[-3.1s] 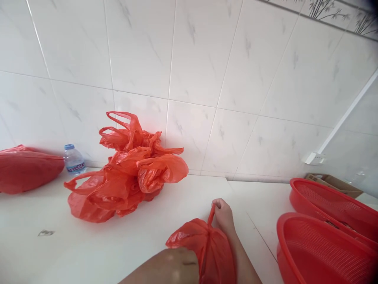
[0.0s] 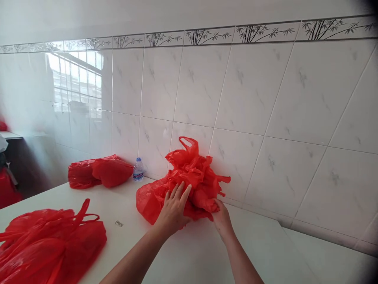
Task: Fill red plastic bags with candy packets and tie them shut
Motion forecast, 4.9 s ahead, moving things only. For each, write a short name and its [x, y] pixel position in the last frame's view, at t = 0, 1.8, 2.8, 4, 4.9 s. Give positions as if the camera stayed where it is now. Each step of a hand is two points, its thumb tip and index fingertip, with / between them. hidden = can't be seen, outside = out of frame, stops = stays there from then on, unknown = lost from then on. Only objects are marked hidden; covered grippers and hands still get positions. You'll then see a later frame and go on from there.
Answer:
thin red plastic bag: hidden [253, 257] [227, 271] outside outside
left hand: [188, 217]/[191, 187] [194, 200]/[199, 182] [226, 263]/[226, 241] [210, 271]/[210, 274] [193, 280]/[205, 281]
right hand: [207, 205]/[205, 203] [262, 240]/[255, 238] outside outside outside

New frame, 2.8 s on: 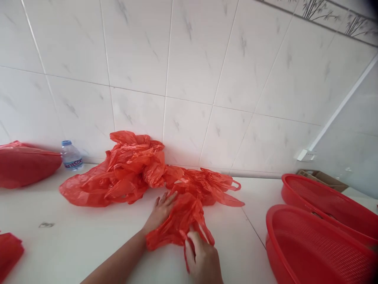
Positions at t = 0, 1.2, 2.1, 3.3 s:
thin red plastic bag: [179, 221] [167, 253] [175, 244] [189, 239]
left hand: [178, 216]/[179, 200] [161, 228]/[161, 230] [148, 240]/[159, 236] [166, 260]/[176, 243]
right hand: [190, 241]/[187, 239] [185, 246]/[181, 233] [202, 239]/[196, 232] [193, 242]/[189, 243]

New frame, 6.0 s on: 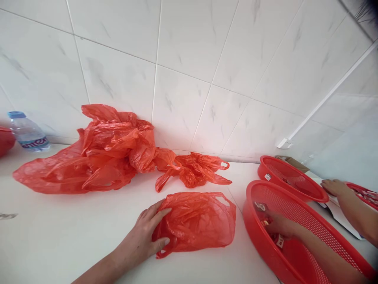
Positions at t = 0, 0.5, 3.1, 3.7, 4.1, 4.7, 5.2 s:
handful of candy packets: hidden [243, 197] [191, 225] stops
dark red candy packet: hidden hidden hidden hidden [270, 206] [199, 221] [199, 221]
left hand: [162, 236]/[170, 210] [161, 236]/[168, 205] [160, 237]/[167, 202] [160, 236]/[167, 202] [160, 238]/[167, 203] [160, 241]/[167, 203] [158, 234]/[165, 200]

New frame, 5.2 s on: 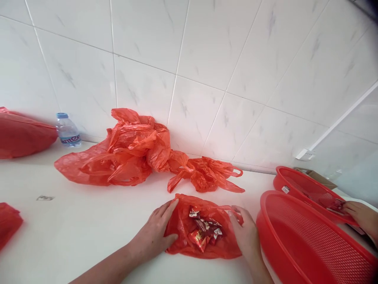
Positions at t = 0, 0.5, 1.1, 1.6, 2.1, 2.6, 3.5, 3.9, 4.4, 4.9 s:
thin red plastic bag: [204, 229] [203, 225] [198, 232] [197, 209] [200, 220] [201, 220] [189, 212] [193, 220] [186, 240] outside
handful of candy packets: [201, 230] [199, 221] hidden hidden hidden hidden hidden hidden hidden hidden
left hand: [169, 233]/[178, 200] [164, 189]/[166, 178] [162, 166]/[163, 141] [171, 167]/[166, 175] [201, 205]/[208, 186] [190, 189]/[192, 198] [208, 269]/[202, 279] [209, 281]/[211, 283] [167, 243]/[179, 240] outside/[21, 204]
right hand: [231, 213]/[232, 209] [251, 204]/[248, 213] [260, 173]/[258, 170] [251, 171]/[231, 178] [204, 189]/[195, 195] [225, 191]/[200, 196] [205, 191]/[198, 191] [200, 198]/[197, 198] [202, 193]/[200, 194] [201, 193]/[200, 193]

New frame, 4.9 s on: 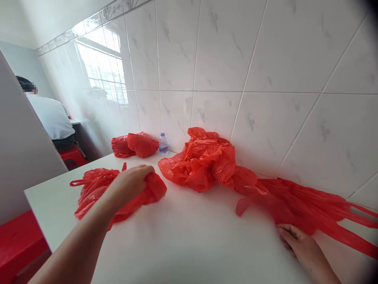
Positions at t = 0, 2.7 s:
thin red plastic bag: [145, 193] [161, 173]
clear plastic water bottle: [164, 144] [193, 192]
blue bottle cap: [162, 134] [194, 170]
left hand: [140, 181]/[153, 181] [216, 197]/[206, 175]
right hand: [278, 228]/[277, 228] [270, 222]/[264, 214]

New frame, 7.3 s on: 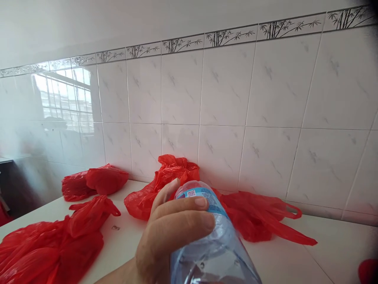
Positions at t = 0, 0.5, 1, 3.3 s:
clear plastic water bottle: hidden [223, 283] outside hidden

